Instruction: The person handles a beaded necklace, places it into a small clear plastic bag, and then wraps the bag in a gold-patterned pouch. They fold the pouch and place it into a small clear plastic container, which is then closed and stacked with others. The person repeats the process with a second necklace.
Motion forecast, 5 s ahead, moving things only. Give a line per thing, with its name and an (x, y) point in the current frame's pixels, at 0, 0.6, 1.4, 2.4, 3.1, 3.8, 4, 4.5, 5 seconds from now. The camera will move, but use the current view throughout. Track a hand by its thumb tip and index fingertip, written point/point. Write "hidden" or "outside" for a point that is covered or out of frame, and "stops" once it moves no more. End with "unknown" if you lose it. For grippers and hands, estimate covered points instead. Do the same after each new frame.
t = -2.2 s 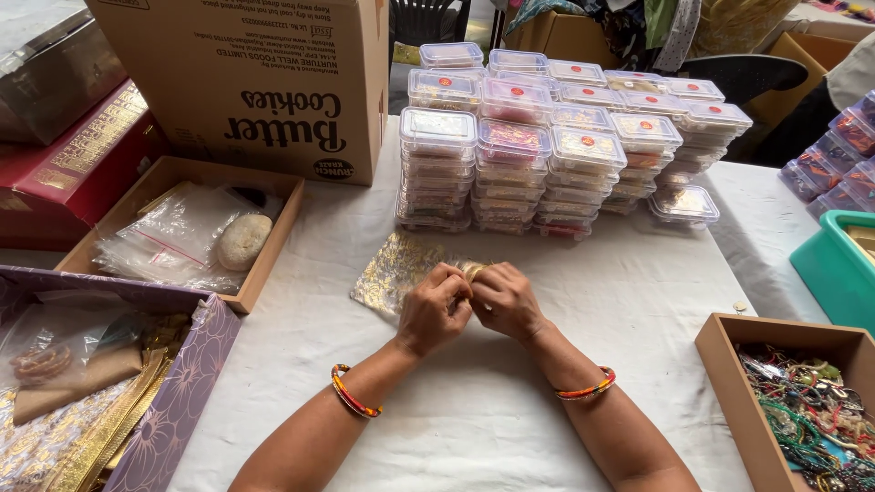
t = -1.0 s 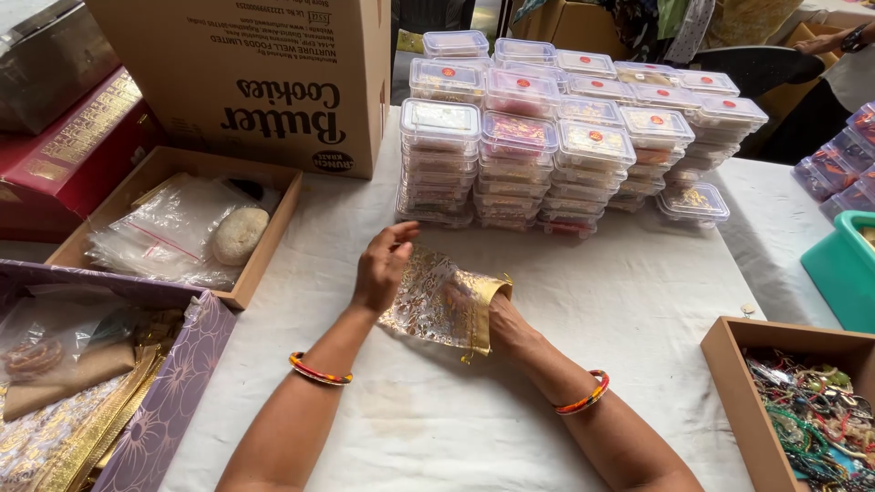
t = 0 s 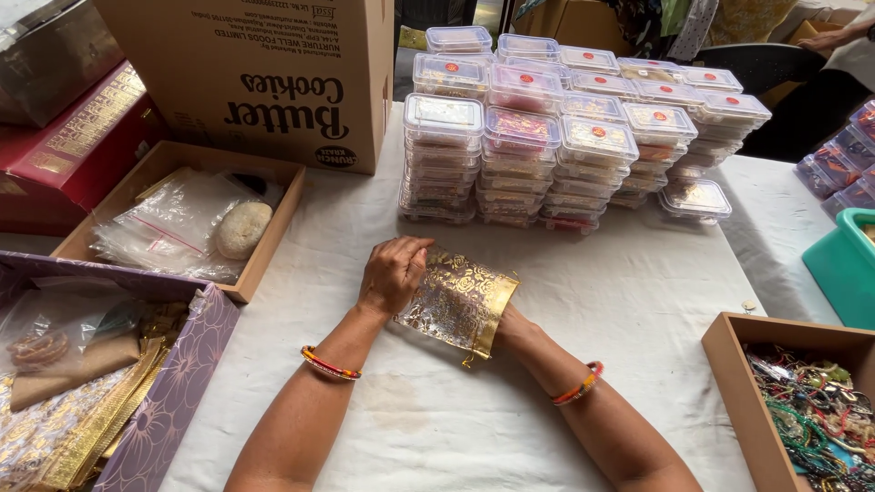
gold-patterned fabric pouch: (455, 303) (456, 301) (455, 296) (456, 292) (456, 285) (484, 278) (500, 279) (486, 272) (482, 261)
left hand: (422, 250)/(429, 243) (421, 252)/(429, 241) (436, 271)/(437, 248) (446, 290)/(442, 250) (438, 265)/(436, 255) (450, 350)/(467, 247) (470, 302)/(476, 284) (428, 257)/(440, 252) (434, 266)/(430, 258)
right hand: (451, 315)/(439, 289) (445, 308)/(434, 285) (448, 300)/(441, 276) (498, 297)/(506, 296) (484, 343)/(467, 323) (544, 244)/(536, 235) (547, 242)/(544, 233) (546, 228)/(547, 214) (527, 248)/(542, 208)

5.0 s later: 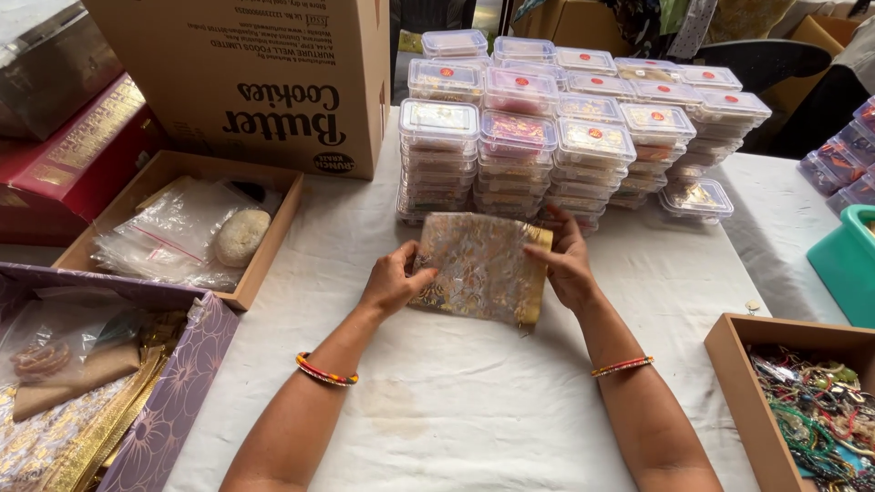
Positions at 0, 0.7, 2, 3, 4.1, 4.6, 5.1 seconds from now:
gold-patterned fabric pouch: (480, 267) (476, 257) (470, 266) (496, 274) (465, 286) (460, 275) (471, 278)
left hand: (432, 272)/(428, 264) (434, 268)/(433, 252) (422, 270)/(417, 251) (457, 316)/(472, 240) (437, 295)/(449, 268) (422, 273)/(427, 274) (412, 275)/(423, 256)
right hand: (525, 253)/(540, 212) (516, 271)/(533, 218) (507, 271)/(514, 258) (544, 238)/(561, 211) (486, 279)/(487, 263) (495, 283)/(485, 267) (462, 281)/(443, 266)

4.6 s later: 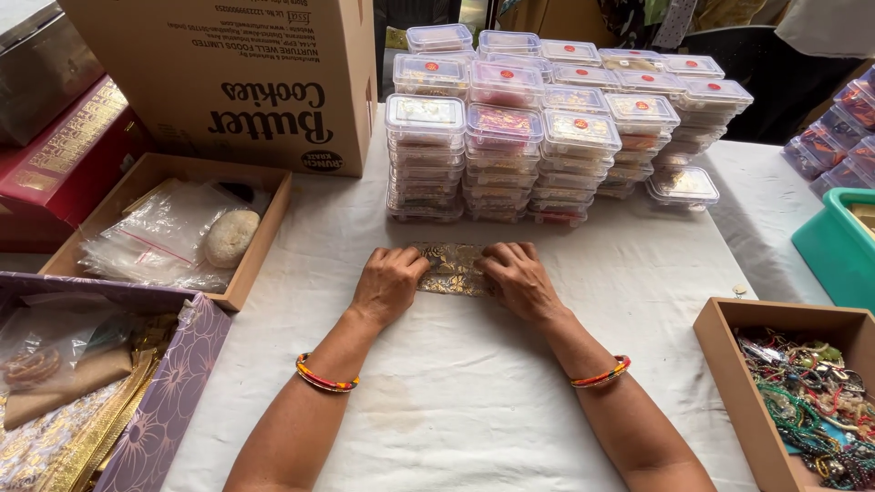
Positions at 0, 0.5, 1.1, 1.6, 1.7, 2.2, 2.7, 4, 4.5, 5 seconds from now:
gold-patterned fabric pouch: (454, 269) (465, 272) (456, 264) (453, 263) (453, 263) (454, 268) (467, 276) (488, 255) (449, 270) (439, 278)
left hand: (416, 268)/(421, 269) (406, 270)/(416, 251) (410, 275)/(421, 265) (410, 275)/(420, 265) (415, 277)/(422, 267) (431, 294)/(422, 270) (421, 273)/(427, 271) (453, 278)/(464, 265) (437, 259)/(424, 247) (419, 265)/(433, 263)
right hand: (489, 276)/(479, 260) (456, 275)/(437, 260) (441, 283)/(444, 271) (450, 281)/(453, 270) (463, 275)/(466, 265) (492, 301)/(477, 279) (515, 274)/(506, 272) (527, 248)/(526, 226) (452, 314)/(449, 302) (438, 325)/(436, 318)

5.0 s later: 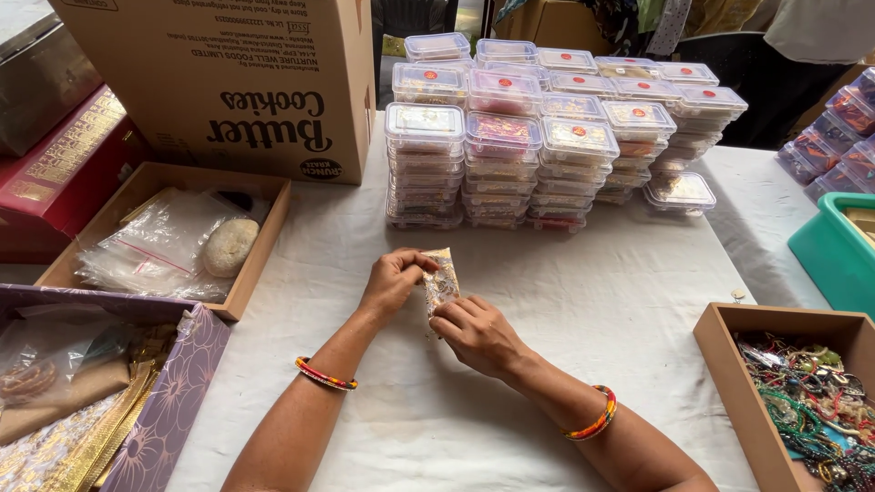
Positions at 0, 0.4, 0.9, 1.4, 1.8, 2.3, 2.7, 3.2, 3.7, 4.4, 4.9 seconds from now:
gold-patterned fabric pouch: (440, 283) (437, 291) (464, 268) (457, 288) (443, 288) (458, 278) (458, 287) (457, 283) (465, 272) (454, 267) (453, 270)
left hand: (420, 270)/(434, 268) (430, 273)/(435, 257) (448, 267)/(459, 267) (454, 293)/(457, 281) (436, 272)/(445, 263) (453, 280)/(452, 262) (459, 285)/(458, 268) (457, 278)/(456, 261) (449, 278)/(449, 276) (451, 285)/(462, 259) (449, 283)/(460, 263)
right hand: (440, 330)/(437, 323) (461, 313)/(452, 295) (470, 278)/(467, 271) (470, 282)/(473, 262) (445, 322)/(452, 294) (473, 274)/(484, 241) (474, 271)/(476, 250) (468, 278)/(473, 254) (479, 271)/(480, 250) (473, 288)/(462, 265) (470, 285)/(465, 270)

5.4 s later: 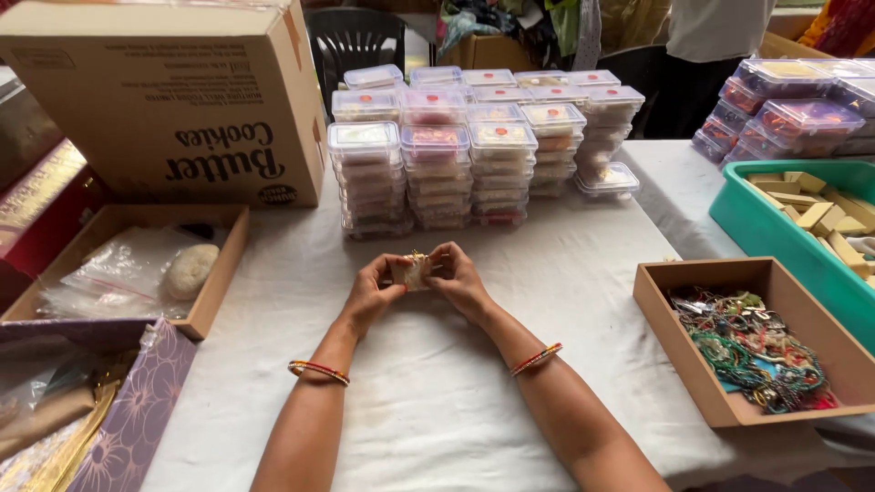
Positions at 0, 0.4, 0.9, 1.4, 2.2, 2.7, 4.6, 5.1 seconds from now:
left hand: (404, 288)/(411, 265) (408, 287)/(410, 270) (409, 295)/(413, 269) (405, 289)/(398, 249) (410, 298)/(419, 288) (412, 296)/(413, 289) unknown

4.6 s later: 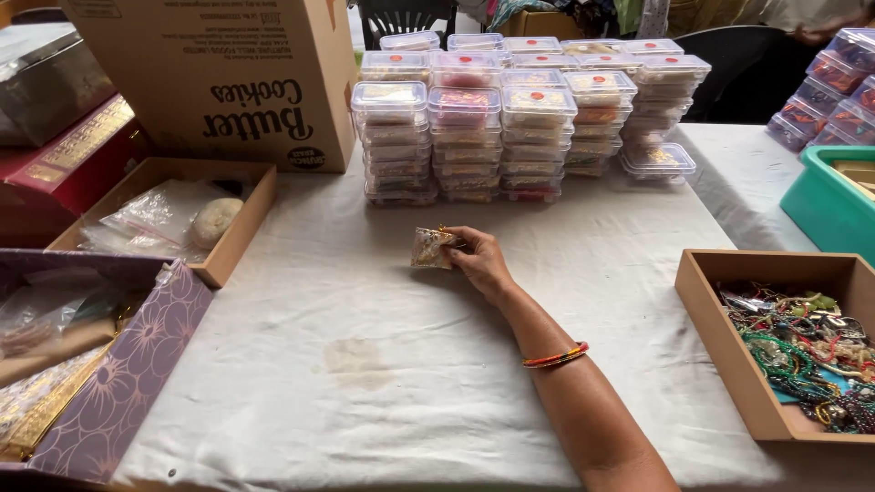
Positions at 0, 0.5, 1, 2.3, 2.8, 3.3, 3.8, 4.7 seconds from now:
gold-patterned fabric pouch: (432, 249) (436, 249) (452, 220) (486, 224) (480, 225) (478, 225) (501, 204) (447, 259)
right hand: (446, 248)/(441, 231) (446, 248)/(443, 232) (466, 235)/(463, 214) (497, 229)/(501, 213) (490, 227)/(494, 212) (488, 228)/(491, 213) (507, 214)/(515, 199) (459, 249)/(459, 233)

